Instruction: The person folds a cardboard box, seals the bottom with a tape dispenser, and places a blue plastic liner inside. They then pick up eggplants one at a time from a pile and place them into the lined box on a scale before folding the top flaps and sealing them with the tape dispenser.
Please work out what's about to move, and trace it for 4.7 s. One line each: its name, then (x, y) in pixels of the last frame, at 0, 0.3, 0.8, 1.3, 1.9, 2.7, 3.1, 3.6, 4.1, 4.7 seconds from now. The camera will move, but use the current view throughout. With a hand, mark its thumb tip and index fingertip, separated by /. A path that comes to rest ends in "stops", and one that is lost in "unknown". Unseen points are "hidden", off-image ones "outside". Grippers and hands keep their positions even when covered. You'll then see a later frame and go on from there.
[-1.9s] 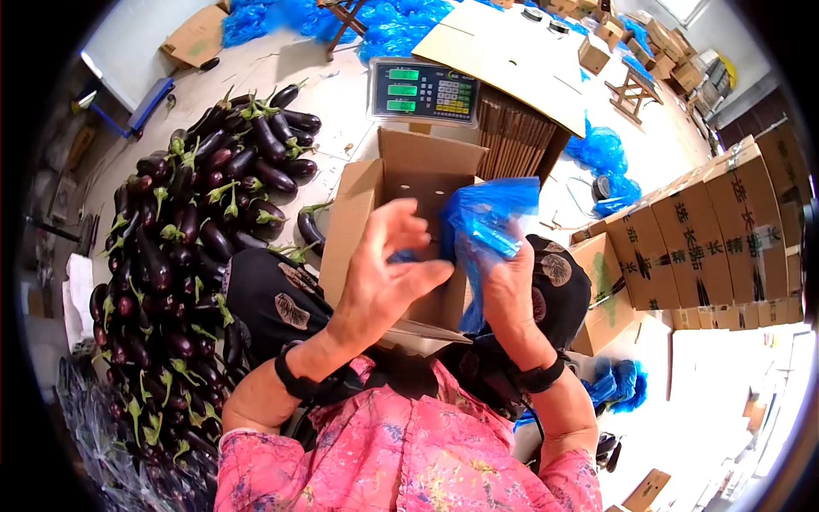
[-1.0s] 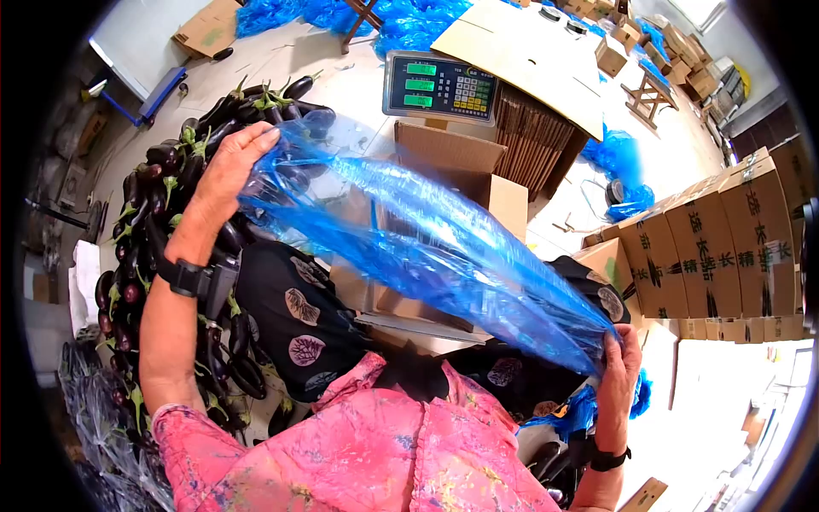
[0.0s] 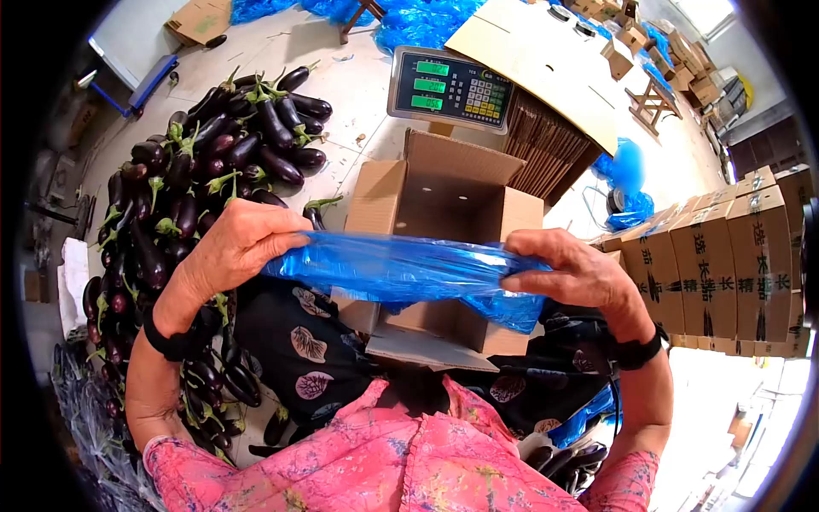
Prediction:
blue plastic liner bag: (409, 271) (437, 211) (439, 201) (438, 201) (445, 207) (437, 267) (442, 251) (444, 249) (447, 254) (458, 236)
left hand: (301, 240)/(305, 230) (317, 145)/(315, 150) (344, 163)/(342, 165) (302, 202)/(301, 193) (396, 256)/(407, 239) (291, 348)/(303, 333) (312, 277)/(317, 249) (358, 244)/(360, 244) (284, 237)/(291, 241) (302, 276)/(282, 266)
right hand: (505, 285)/(499, 264) (528, 161)/(535, 167) (527, 181)/(528, 181) (497, 251)/(499, 231) (511, 268)/(518, 268) (461, 409)/(456, 390) (457, 368)/(451, 350) (534, 303)/(547, 273) (488, 278)/(508, 252) (447, 252)/(443, 242)

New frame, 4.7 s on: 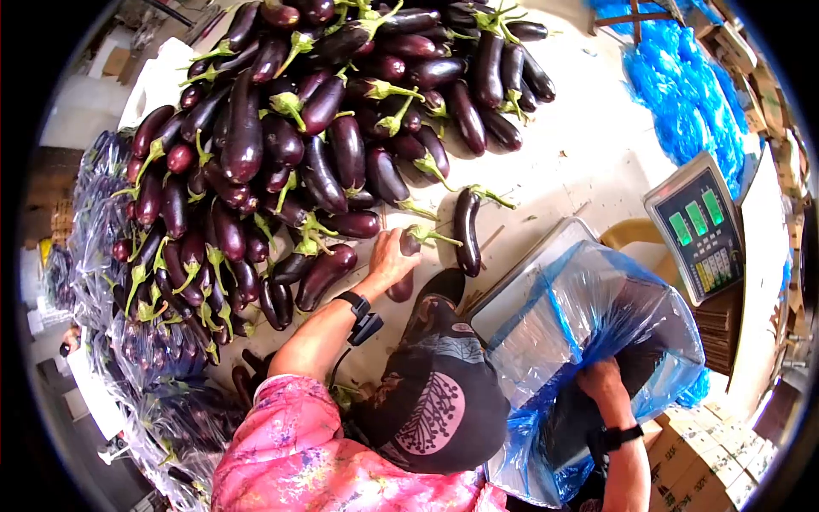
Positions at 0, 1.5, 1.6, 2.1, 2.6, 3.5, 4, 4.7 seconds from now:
purple eggplant: (404, 266) (598, 342) hidden hidden hidden hidden hidden hidden
plump purple eggplant: (431, 151) (431, 151) (431, 151) (423, 144) (462, 133) (593, 313) (576, 306) hidden
dark plump eggplant: (435, 72) (435, 72) (435, 72) (435, 72) (435, 72) (446, 67) (436, 83) (579, 295)
left hand: (418, 257)/(402, 229) (459, 194)/(468, 182) (456, 188)/(459, 177) (438, 178)/(448, 165) (450, 111)/(465, 78) (460, 92)/(460, 64) (440, 98)/(444, 71) (621, 347)/(646, 271)
right hand: (574, 363)/(576, 348) (600, 329)/(597, 315) (581, 308)/(584, 292) (549, 300)/(554, 286) (570, 297)/(575, 284) (563, 315)/(584, 302) (556, 318)/(580, 311) (675, 373)/(668, 298)

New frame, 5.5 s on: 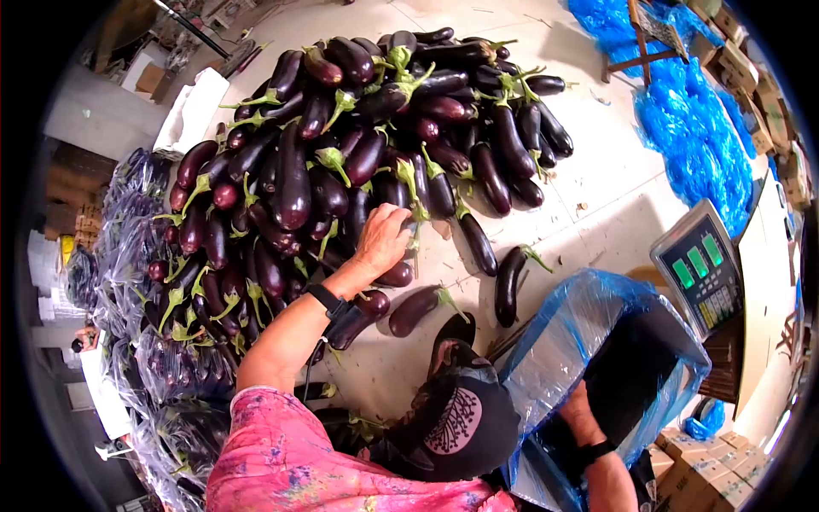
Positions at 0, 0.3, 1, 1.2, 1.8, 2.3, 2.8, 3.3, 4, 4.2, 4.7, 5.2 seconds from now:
long purple eggplant: (512, 141) (512, 141) (512, 141) (507, 132) (460, 265) stops
glossy purple eggplant: (531, 128) (531, 128) (531, 128) (531, 128) (531, 128) (529, 176) (560, 250) (614, 405) hidden hidden hidden hidden
left hand: (405, 230)/(406, 214) (408, 157)/(400, 123) (509, 171)/(519, 151) (517, 163)/(532, 155) (539, 163)/(557, 157) (543, 174)/(538, 157) (570, 218)/(575, 195) (636, 394)/(633, 377) (433, 336)/(437, 329) (400, 304)/(394, 286) (379, 236)/(353, 219) (335, 319)/(323, 295)
right hand: (547, 380)/(553, 365) (544, 384)/(543, 372) (533, 400)/(554, 382) (534, 408)/(557, 381) (531, 407)/(551, 381) (535, 401)/(558, 375) (584, 389)/(600, 374) (616, 416)/(639, 363) (559, 403)/(576, 382) (561, 403)/(571, 383) (564, 400)/(576, 383) (582, 388)/(562, 373)

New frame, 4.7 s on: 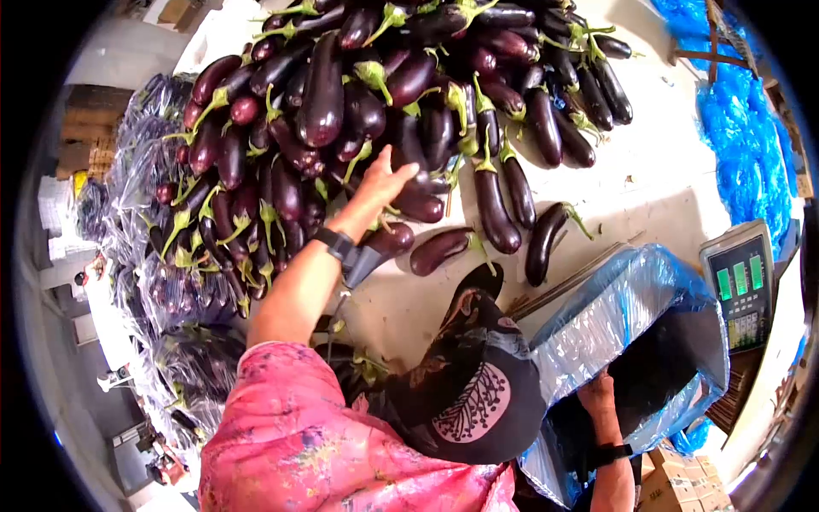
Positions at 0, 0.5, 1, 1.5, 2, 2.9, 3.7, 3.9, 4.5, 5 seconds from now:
large long eggplant: (321, 93) (321, 93) (321, 93) (349, 85) (469, 218) (469, 218) (469, 218) (469, 218) (468, 230) (613, 445)
reddish purple eggplant: (384, 243) (378, 251) (396, 270) stops
small dark eggplant: hidden hidden hidden hidden (397, 134) (276, 129) (388, 229) (364, 254) stops
left hand: (416, 165)/(387, 143) (352, 250)/(343, 223) (389, 244)/(383, 235) (353, 121)/(312, 104) (358, 147)/(351, 126) (274, 155)/(290, 154) (394, 274)/(434, 241) (416, 235)/(438, 223) (530, 249)/(567, 231) (663, 430)/(734, 376)
right hand: (574, 377)/(590, 362) (601, 371)/(582, 350) (582, 370)/(577, 357) (577, 372)/(582, 357) (587, 367)/(577, 353) (659, 380)/(670, 367) (644, 420)/(648, 394) (619, 404)/(628, 385) (661, 399)/(654, 378) (661, 471)/(648, 426)

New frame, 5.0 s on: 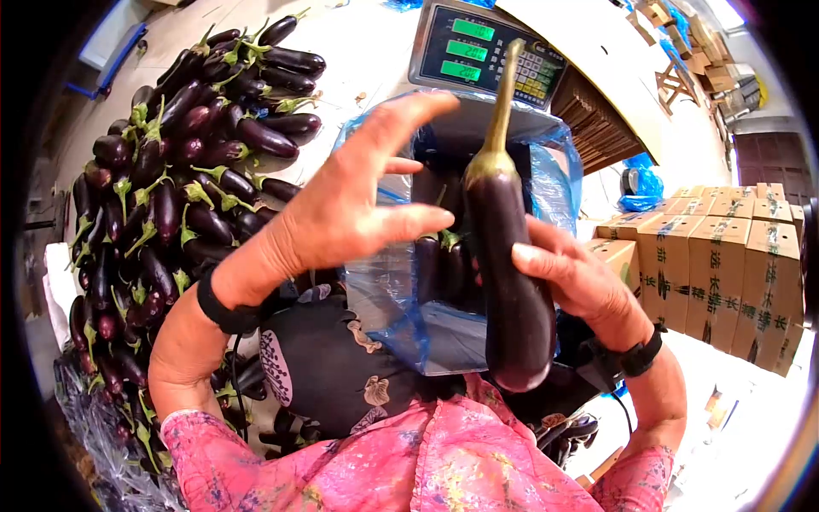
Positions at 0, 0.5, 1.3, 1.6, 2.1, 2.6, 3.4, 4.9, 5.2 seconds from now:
large long eggplant: (509, 275) (436, 236) (341, 489) (341, 489) hidden hidden hidden hidden hidden
curved dark eggplant: (335, 207) (335, 207) (335, 207) (335, 207) (338, 207) (276, 172) (491, 243) hidden hidden
left hand: (437, 223)/(448, 101) (404, 151)/(408, 111) (315, 471)/(313, 469) (284, 395)/(280, 387) (332, 196)/(316, 173) (260, 147)/(246, 136) (455, 196)/(457, 184) (259, 218)/(251, 202) (210, 254)/(203, 245)
right hand: (516, 249)/(481, 231) (435, 252)/(419, 224) (443, 276)/(444, 267) (452, 280)/(453, 271) (448, 279)/(448, 265) (444, 243)/(436, 225) (471, 215)/(489, 193) (470, 247)/(465, 211) (460, 253)/(455, 218)

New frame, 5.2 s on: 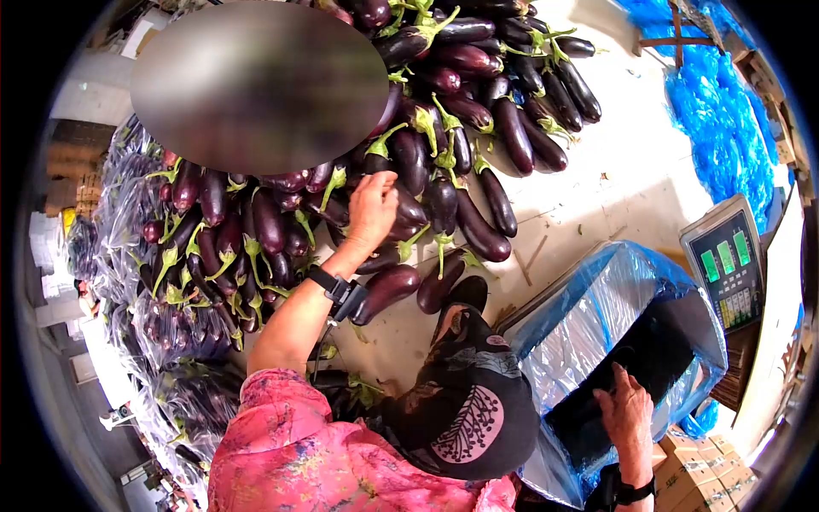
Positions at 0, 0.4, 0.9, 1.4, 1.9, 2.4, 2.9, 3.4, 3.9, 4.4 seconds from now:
dark glossy eggplant: hidden hidden hidden (254, 167) (636, 394) (618, 343) hidden hidden hidden hidden
curved purple eggplant: hidden hidden hidden hidden hidden hidden (211, 116) (213, 171) (610, 257) (638, 372)
left hand: (398, 193)/(397, 177) (350, 137)/(346, 116) (266, 123)/(247, 120) (241, 186)/(227, 163) (638, 443)/(678, 366) (435, 245)/(439, 236) (211, 127)/(193, 120) (206, 216)/(220, 218) (523, 302)/(529, 232) (620, 394)/(638, 372)
right hand: (599, 396)/(617, 367) (593, 391)/(611, 365) (609, 384)/(627, 357) (678, 386)/(686, 369) (606, 455)/(665, 376) (590, 336)/(614, 304) (599, 348)/(619, 326) (605, 349)/(630, 319) (636, 345)/(637, 329) (659, 358)/(664, 342)

